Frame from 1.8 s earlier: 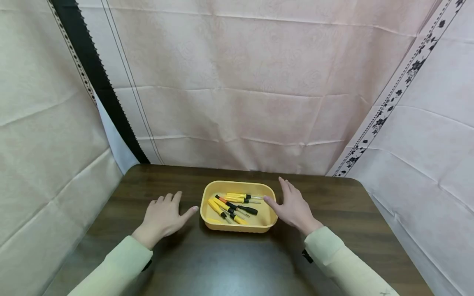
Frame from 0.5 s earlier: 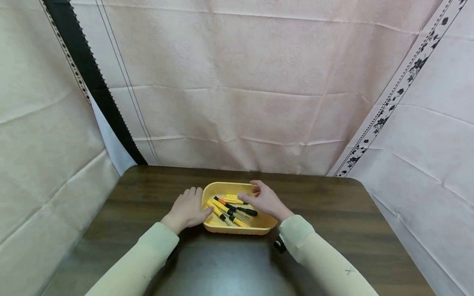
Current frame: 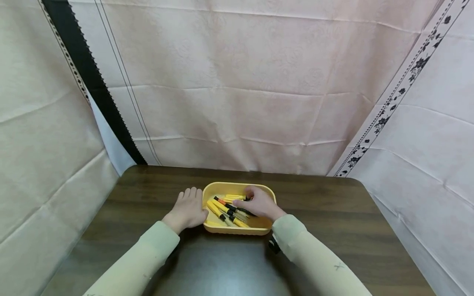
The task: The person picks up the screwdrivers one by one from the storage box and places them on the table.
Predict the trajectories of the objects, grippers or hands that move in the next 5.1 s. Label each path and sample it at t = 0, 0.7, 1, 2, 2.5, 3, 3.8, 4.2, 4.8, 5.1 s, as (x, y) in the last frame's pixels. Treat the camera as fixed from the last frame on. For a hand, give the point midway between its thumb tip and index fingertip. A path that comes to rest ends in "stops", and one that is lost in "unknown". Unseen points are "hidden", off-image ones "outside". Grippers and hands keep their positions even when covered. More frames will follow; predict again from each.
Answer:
yellow-handled screwdriver: (231, 201) (231, 201) (231, 201) (230, 204) (229, 205) (239, 195) (269, 183) (282, 188) (293, 205) (293, 210)
right hand: (238, 197) (237, 203) (236, 204) (235, 206) (237, 205) (244, 196) (267, 180) (280, 183) (291, 200) (292, 206)

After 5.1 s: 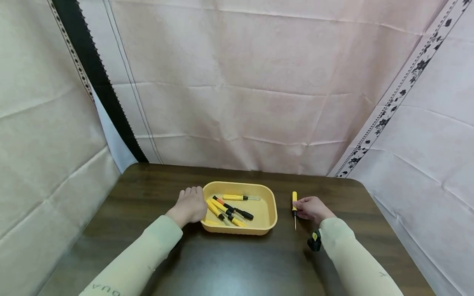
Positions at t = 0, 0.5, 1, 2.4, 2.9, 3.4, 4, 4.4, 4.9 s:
right hand: (293, 205) (292, 207) (288, 207) (289, 195) (266, 178) (240, 190) (236, 196) (236, 199) (235, 204)

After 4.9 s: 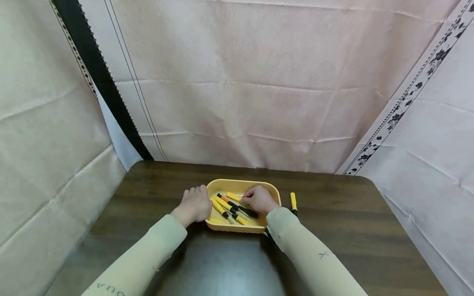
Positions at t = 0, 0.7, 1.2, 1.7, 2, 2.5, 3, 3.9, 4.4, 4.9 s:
yellow-handled screwdriver: (239, 199) (245, 199) (260, 181) (292, 185) (304, 198) (304, 206) (302, 209) stops
right hand: (240, 202) (247, 204) (259, 183) (290, 187) (301, 197) (301, 206) stops

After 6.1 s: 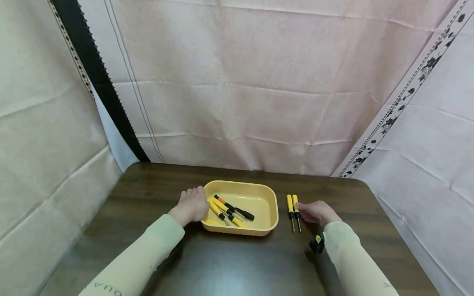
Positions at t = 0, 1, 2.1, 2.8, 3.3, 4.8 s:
black-handled screwdriver: (243, 213) (243, 213) (244, 215) (245, 215) (248, 209) (304, 215)
right hand: (297, 208) (243, 193) (243, 214) (243, 217) (247, 209) (301, 215)

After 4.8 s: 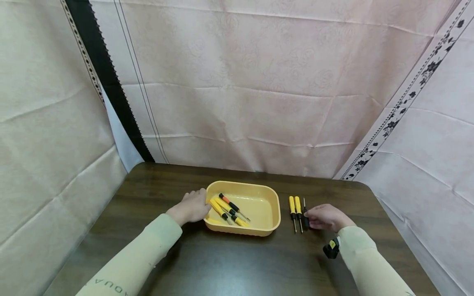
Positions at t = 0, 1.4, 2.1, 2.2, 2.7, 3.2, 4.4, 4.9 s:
right hand: (303, 215) (304, 217) (297, 195) (295, 193) (276, 188) (263, 185) (233, 205) (233, 207)

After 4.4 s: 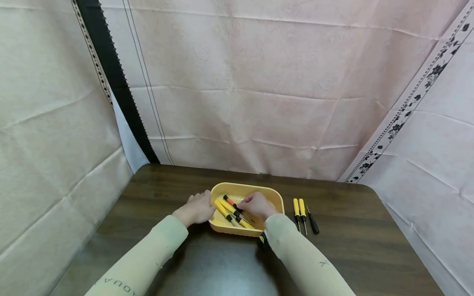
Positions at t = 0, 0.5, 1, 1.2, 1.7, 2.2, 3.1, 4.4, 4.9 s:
orange and black screwdriver: (237, 207) (237, 207) (237, 208) (237, 208) (240, 210) (252, 195) (305, 192) (314, 218) (314, 217)
right hand: (237, 206) (237, 209) (238, 209) (237, 209) (241, 213) (251, 196) (304, 194) (312, 218) (312, 217)

